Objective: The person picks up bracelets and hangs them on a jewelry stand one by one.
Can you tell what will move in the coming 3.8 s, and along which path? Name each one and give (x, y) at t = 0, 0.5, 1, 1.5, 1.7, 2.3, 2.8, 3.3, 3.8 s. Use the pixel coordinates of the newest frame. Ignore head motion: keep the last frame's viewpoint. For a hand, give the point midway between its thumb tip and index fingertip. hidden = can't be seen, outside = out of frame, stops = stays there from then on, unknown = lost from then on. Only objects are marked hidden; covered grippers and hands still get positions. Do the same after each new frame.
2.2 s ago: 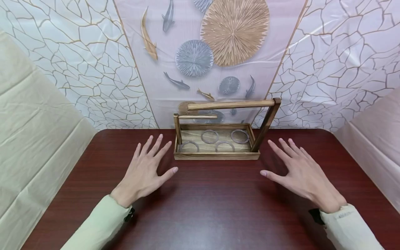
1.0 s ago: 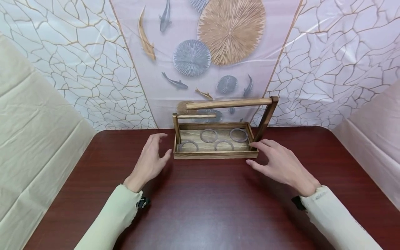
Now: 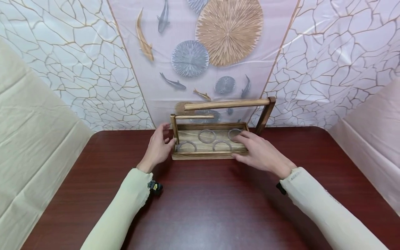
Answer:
right hand: (235, 147) (231, 145) (226, 144) (218, 143) (215, 143) (208, 144) (204, 144) (195, 147) (190, 148)

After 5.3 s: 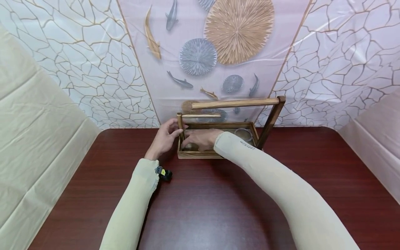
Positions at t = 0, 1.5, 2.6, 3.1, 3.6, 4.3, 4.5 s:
translucent pale lilac bangle: (192, 146) (195, 142) (198, 141) (200, 141) (201, 140) (204, 140) (206, 140)
right hand: (195, 149) (198, 146) (201, 145) (202, 145) (203, 146) (206, 147) (207, 147)

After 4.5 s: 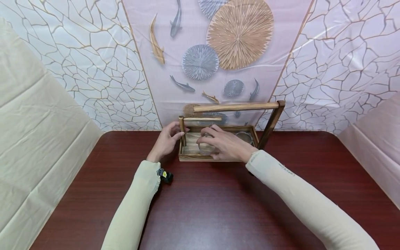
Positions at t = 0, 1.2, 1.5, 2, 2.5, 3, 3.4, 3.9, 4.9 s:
translucent pale lilac bangle: (207, 142) (214, 137) (216, 134) (217, 133) (220, 132) (223, 130) (222, 129) (221, 128) (215, 127)
right hand: (208, 149) (214, 142) (216, 140) (218, 139) (220, 137) (222, 134) (222, 132) (221, 130) (216, 128)

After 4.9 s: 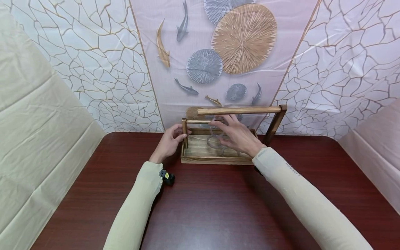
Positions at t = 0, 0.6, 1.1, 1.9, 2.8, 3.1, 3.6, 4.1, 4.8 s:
translucent pale lilac bangle: (217, 129) (215, 129) (212, 128) (208, 128) (203, 129) (202, 128) (198, 127) stops
right hand: (218, 130) (216, 131) (213, 130) (208, 130) (203, 131) (202, 130) (199, 130) stops

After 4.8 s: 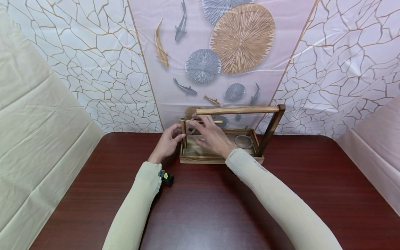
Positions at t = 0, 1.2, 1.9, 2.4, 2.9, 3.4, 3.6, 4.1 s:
right hand: (196, 130) (203, 134) (207, 138) (210, 142) stops

